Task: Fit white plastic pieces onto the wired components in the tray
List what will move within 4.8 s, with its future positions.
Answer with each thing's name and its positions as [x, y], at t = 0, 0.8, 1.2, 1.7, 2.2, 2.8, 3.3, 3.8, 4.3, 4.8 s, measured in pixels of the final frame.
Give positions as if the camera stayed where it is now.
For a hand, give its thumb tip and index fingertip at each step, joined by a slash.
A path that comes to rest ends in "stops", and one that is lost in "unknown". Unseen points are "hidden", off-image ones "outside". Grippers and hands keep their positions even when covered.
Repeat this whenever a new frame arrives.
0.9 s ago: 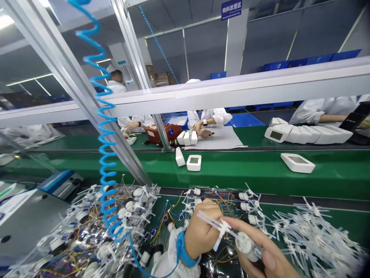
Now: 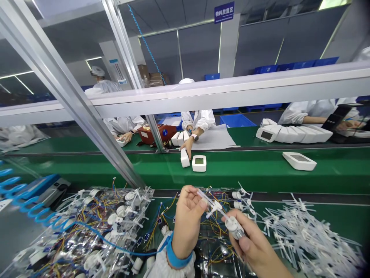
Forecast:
black and white wired pump: [235, 228] [226, 227] [224, 226] [225, 225] [227, 222] [229, 223] [231, 220] [231, 220] [231, 219] [249, 209]
white plastic connector with tubes: [216, 207] [209, 204] [209, 205] [214, 212] [215, 214] [218, 211] [221, 210] [220, 209] [221, 210] [232, 195]
left hand: [205, 200]/[197, 195] [202, 195]/[197, 190] [203, 202]/[200, 205] [213, 215]/[219, 219] [222, 222]/[225, 228] [224, 223]/[226, 226] [227, 222]/[229, 223] [224, 224]/[226, 226] [227, 222]/[231, 227] [235, 249]/[243, 236]
right hand: [240, 236]/[224, 230] [224, 236]/[216, 220] [221, 236]/[214, 215] [223, 232]/[216, 209] [225, 229]/[218, 208] [227, 230]/[221, 209] [230, 225]/[228, 209] [230, 228]/[228, 210] [231, 227]/[230, 210] [253, 223]/[253, 196]

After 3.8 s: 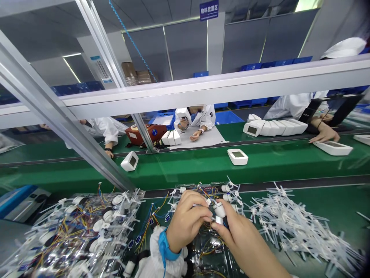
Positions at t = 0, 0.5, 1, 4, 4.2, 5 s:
black and white wired pump: [220, 212] [220, 212] [234, 198] [242, 252] stops
white plastic connector with tubes: [209, 202] [211, 203] [218, 187] [255, 249] stops
left hand: [209, 216]/[212, 217] [212, 214]/[216, 218] [217, 238]/[225, 225] [188, 205]/[182, 193] [156, 206]/[151, 201] [127, 228]/[125, 221]
right hand: [217, 219]/[215, 203] [218, 219]/[218, 202] [236, 213]/[236, 188] unknown

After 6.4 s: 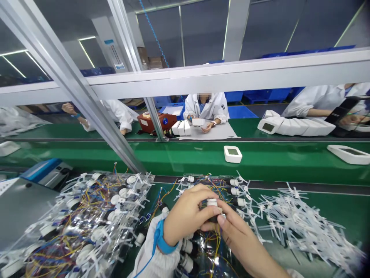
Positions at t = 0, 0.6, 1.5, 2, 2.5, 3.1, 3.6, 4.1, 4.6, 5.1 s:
black and white wired pump: [212, 207] [217, 214] [225, 217] [222, 222] [226, 228] [309, 192] [304, 200] [315, 199] [257, 208] [257, 206]
white plastic connector with tubes: hidden hidden hidden hidden hidden hidden [298, 208] [304, 210] [243, 222] [231, 203]
left hand: [219, 209]/[220, 201] [225, 221]/[228, 209] [232, 224]/[237, 214] [231, 231]/[230, 223] [238, 241]/[234, 234] [208, 208]/[210, 198] [211, 212]/[213, 203] [221, 218]/[224, 209] [243, 229]/[239, 223] [217, 204]/[230, 204]
right hand: [220, 213]/[209, 197] [230, 220]/[233, 188] [225, 228]/[230, 190] [221, 243]/[226, 190] [231, 228]/[212, 214] [305, 185]/[295, 191] [296, 191]/[297, 201] [312, 196]/[300, 207] [267, 212]/[242, 208] [261, 207]/[242, 200]

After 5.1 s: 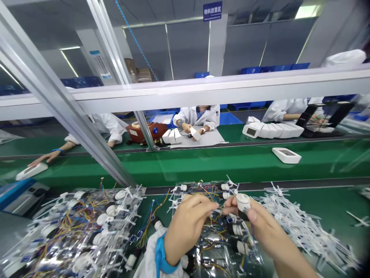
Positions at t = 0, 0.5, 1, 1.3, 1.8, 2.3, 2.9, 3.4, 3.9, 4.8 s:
black and white wired pump: [243, 206] [228, 210] [228, 217] [227, 219] [225, 220] [229, 224] [228, 225] [225, 219] [225, 218] [221, 213]
white plastic connector with tubes: [220, 207] [216, 205] [217, 211] [216, 211] [215, 212] [220, 216] [218, 218] [216, 213] [206, 199] [208, 202]
left hand: [208, 210]/[220, 208] [214, 206]/[218, 207] [215, 208]/[220, 211] [216, 208]/[219, 212] [216, 207]/[218, 214] [221, 215]/[222, 220] [220, 218]/[219, 219] [219, 213]/[220, 217] [203, 195]/[194, 182] [210, 208]/[214, 214]
right hand: [246, 207]/[231, 203] [229, 214]/[219, 207] [230, 227]/[219, 219] [228, 228]/[218, 220] [224, 227]/[218, 222] [227, 229]/[224, 229] [227, 235]/[223, 229] [221, 227]/[219, 225] [225, 225]/[218, 219] [217, 220]/[213, 213]

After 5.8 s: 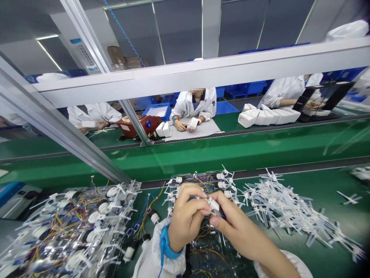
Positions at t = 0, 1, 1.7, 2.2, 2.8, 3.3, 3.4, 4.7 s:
black and white wired pump: [214, 206] [217, 199] [215, 203] [216, 200] [227, 205] [212, 227] [215, 234] [253, 262]
white plastic connector with tubes: [203, 198] [207, 194] [204, 194] [206, 192] [209, 194] hidden hidden [264, 257]
left hand: [208, 208]/[210, 211] [208, 202]/[212, 206] [204, 202]/[208, 208] [206, 201]/[210, 207] [198, 219]/[200, 222] [214, 218]/[214, 207] [209, 211]/[214, 207] [250, 265]/[244, 247]
right hand: [208, 217]/[207, 210] [212, 208]/[214, 197] [211, 211]/[208, 197] [213, 208]/[210, 195] [218, 205]/[216, 186] [214, 230]/[200, 200] [221, 239]/[199, 209] [273, 213]/[260, 201]

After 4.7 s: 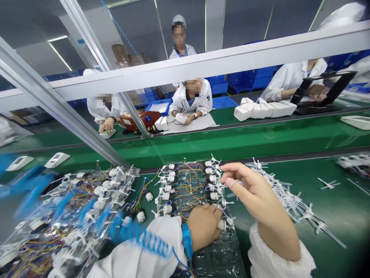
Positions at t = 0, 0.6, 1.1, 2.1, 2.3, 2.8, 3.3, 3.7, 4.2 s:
black and white wired pump: [220, 225] [218, 220] [207, 213] [207, 213] [207, 213] hidden hidden hidden hidden
white plastic connector with tubes: [230, 222] [228, 218] [218, 210] [218, 210] [218, 210] hidden hidden hidden hidden
black and white wired pump: [149, 195] [149, 195] [149, 195] [148, 201] [147, 203] [180, 176] [181, 175] [179, 189] [175, 190]
left hand: [222, 231]/[219, 218] [220, 222]/[216, 207] [153, 175]/[154, 170] unknown
right hand: [225, 178]/[218, 170] [224, 179]/[217, 173] [217, 180]/[211, 176] [183, 224]/[175, 227] [158, 254]/[143, 263] [184, 170]/[177, 176] [181, 172]/[176, 178] [178, 179]/[173, 196] [176, 184]/[173, 198]

